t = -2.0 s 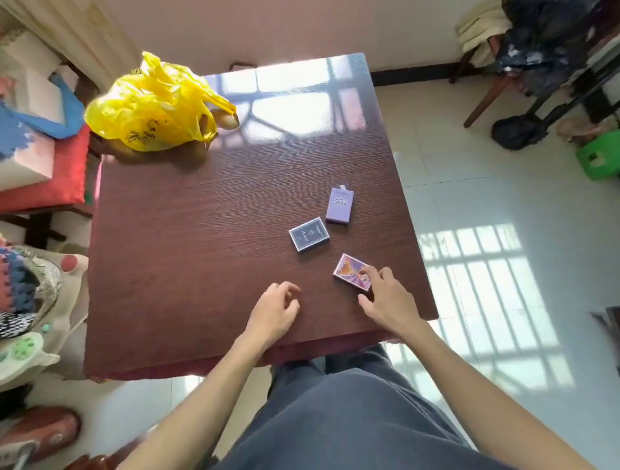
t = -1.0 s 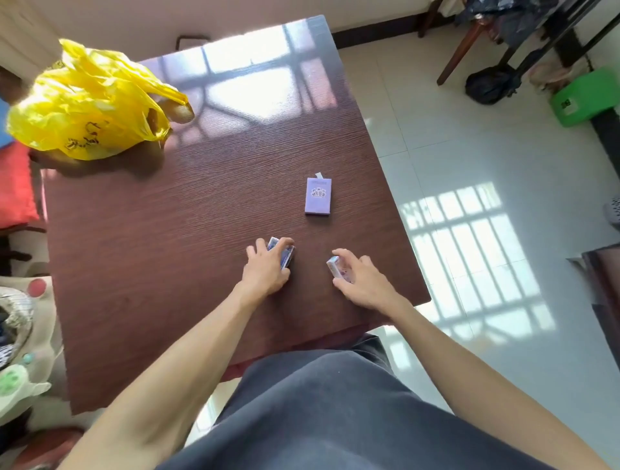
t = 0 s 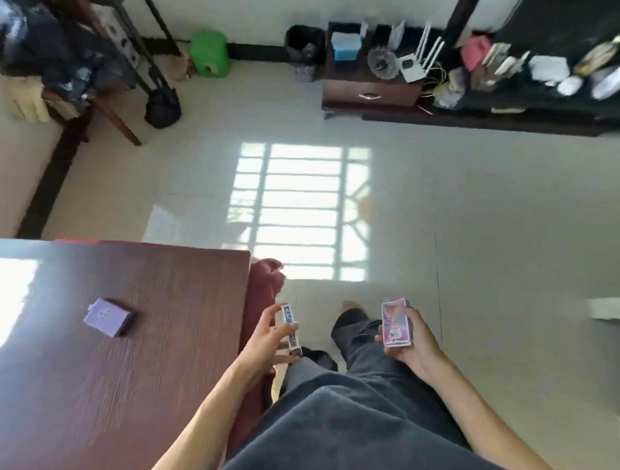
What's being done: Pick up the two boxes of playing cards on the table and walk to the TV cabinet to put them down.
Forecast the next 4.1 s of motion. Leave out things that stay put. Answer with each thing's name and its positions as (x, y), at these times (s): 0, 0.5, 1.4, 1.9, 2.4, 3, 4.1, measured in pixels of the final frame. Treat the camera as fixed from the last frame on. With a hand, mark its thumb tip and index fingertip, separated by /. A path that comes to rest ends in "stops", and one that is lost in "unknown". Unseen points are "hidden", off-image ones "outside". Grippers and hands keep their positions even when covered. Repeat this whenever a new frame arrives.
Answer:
dark blue playing card box: (291, 329) (392, 249) (413, 103) (432, 41) (402, 17) outside (347, 67)
pink patterned playing card box: (395, 323) (477, 280) (484, 137) (489, 65) (465, 33) (458, 3) (369, 69)
left hand: (296, 327)/(291, 309) (399, 252)/(389, 238) (418, 102)/(410, 99) (439, 38)/(427, 39) (407, 15)/(399, 14) outside (356, 67)/(349, 60)
right hand: (399, 311)/(384, 319) (489, 268)/(469, 271) (486, 128)/(485, 127) (487, 57)/(492, 51) (466, 19)/(466, 25) outside (367, 66)/(370, 62)

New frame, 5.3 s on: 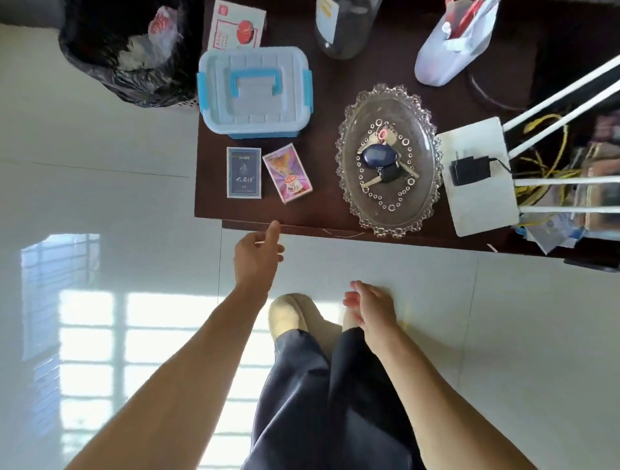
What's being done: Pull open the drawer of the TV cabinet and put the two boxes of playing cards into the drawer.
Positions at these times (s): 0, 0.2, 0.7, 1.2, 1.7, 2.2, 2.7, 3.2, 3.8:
dark wooden drawer: (339, 233) (339, 233) (341, 235) (345, 249) (344, 248) (342, 268) (338, 286) (336, 296) (328, 310)
left hand: (274, 221)/(276, 236) (279, 215)/(286, 230) (283, 224)/(286, 236) (282, 240)/(276, 246) (285, 245)/(284, 244) (285, 270)/(287, 276) (283, 299)/(285, 305) (281, 316)/(283, 320) (281, 341)/(281, 344)
right hand: (354, 286)/(346, 289) (353, 243)/(349, 244) (346, 241)/(344, 241) (351, 276)/(356, 270) (427, 255)/(421, 262) (422, 279)/(414, 282) (418, 308)/(411, 311) (416, 326)/(406, 326) (418, 346)/(406, 355)

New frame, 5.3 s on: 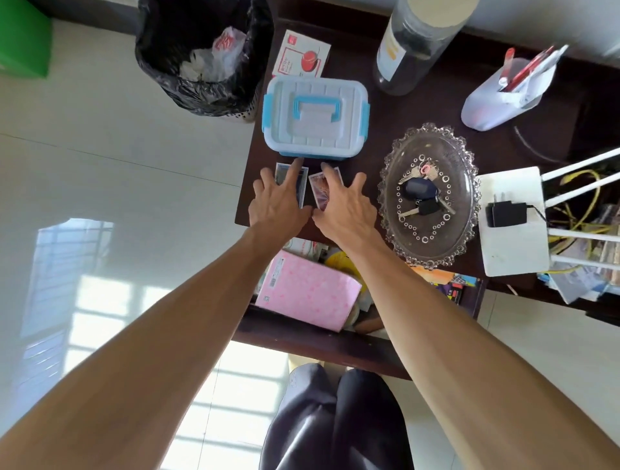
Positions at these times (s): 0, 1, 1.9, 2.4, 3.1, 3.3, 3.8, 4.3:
dark blue playing card box: (291, 181) (349, 318) (374, 320) (373, 323) (385, 325) (394, 338) (395, 330) (407, 336)
pink patterned playing card box: (324, 188) (395, 328) (431, 314) (433, 314) (443, 317) stops
left hand: (310, 210)/(296, 160) (365, 341)/(357, 297) (388, 334)/(375, 297) (388, 339)/(377, 305) (389, 348)/(380, 307) (389, 356)/(402, 314) (393, 351)/(399, 331) (389, 354)/(395, 335)
right hand: (314, 211)/(327, 166) (385, 347)/(399, 308) (439, 335)/(438, 307) (437, 333)/(441, 316) (420, 337)/(423, 310) (405, 355)/(403, 315) (402, 352)/(403, 316) (412, 336)/(395, 316)

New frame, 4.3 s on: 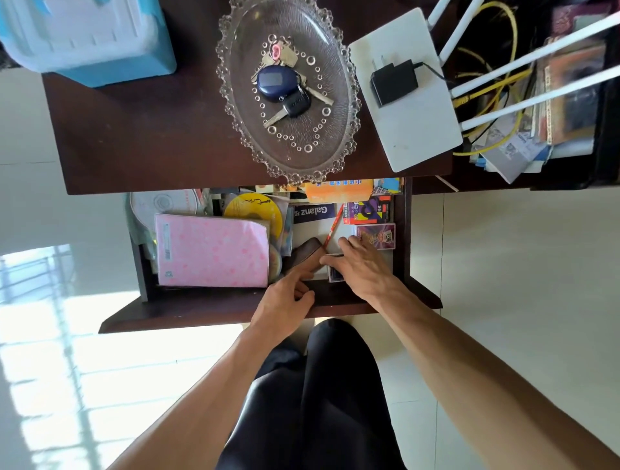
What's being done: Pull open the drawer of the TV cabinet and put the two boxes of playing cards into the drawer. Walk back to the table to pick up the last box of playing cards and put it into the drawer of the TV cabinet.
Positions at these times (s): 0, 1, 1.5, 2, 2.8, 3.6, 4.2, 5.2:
dark blue playing card box: (339, 269) (381, 259) (373, 262) (372, 264) (372, 264) (372, 264) hidden hidden
left hand: (309, 294)/(316, 271) (297, 287)/(298, 279) (298, 286)/(300, 278) (292, 294)/(298, 301) unknown
right hand: (341, 267)/(319, 251) (357, 274)/(359, 272) (353, 277)/(368, 240) (353, 272)/(366, 241) outside unknown

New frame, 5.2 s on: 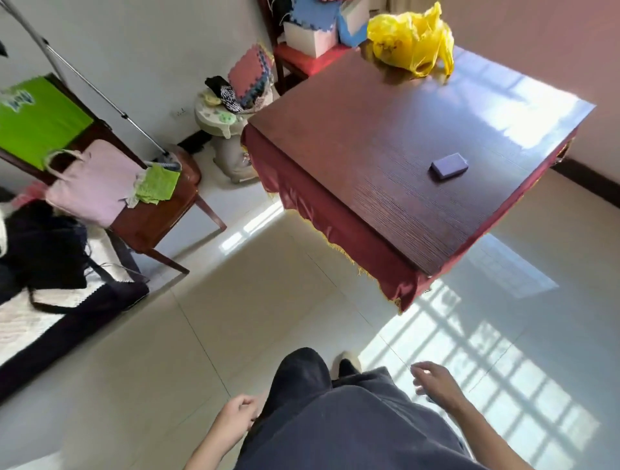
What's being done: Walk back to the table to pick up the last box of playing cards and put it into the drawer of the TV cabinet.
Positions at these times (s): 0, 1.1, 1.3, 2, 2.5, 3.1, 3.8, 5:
lavender playing card box: (449, 166) (449, 166) (449, 166) (454, 160) (448, 164) (399, 253) (250, 398) outside
left hand: (256, 408)/(259, 413) (313, 198)/(315, 202) (320, 195)/(323, 195) (311, 182)/(313, 185) (304, 181)/(305, 184) (302, 192)/(301, 195) (333, 293)/(329, 295) outside
right hand: (416, 376)/(413, 378) (396, 297)/(393, 297) (429, 250)/(424, 250) (437, 146)/(469, 152) (435, 157)/(455, 151) (390, 241)/(415, 233) (255, 388)/(255, 421) outside

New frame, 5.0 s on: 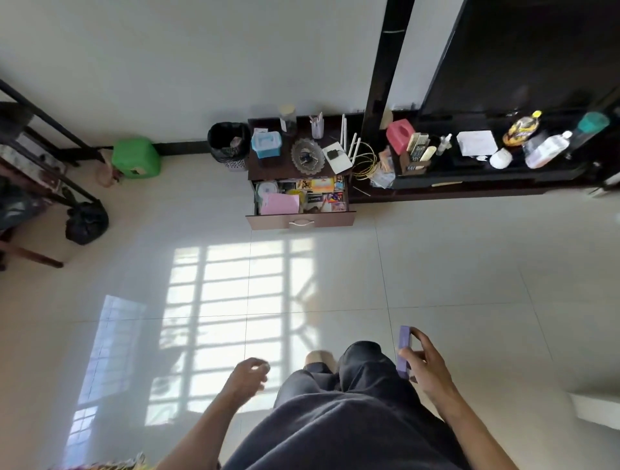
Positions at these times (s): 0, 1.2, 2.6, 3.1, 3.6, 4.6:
lavender playing card box: (403, 351) (356, 168) (331, 185) (332, 204) stops
left hand: (265, 372)/(267, 374) (254, 201)/(256, 206) (300, 204)/(301, 203) (297, 212)/(299, 214) (297, 211)/(299, 214) (292, 208)/(293, 209)
right hand: (399, 351)/(402, 332) (352, 168)/(358, 164) (330, 195)/(333, 188) (337, 211)/(331, 204) (337, 211)/(335, 210) (326, 207)/(329, 212)

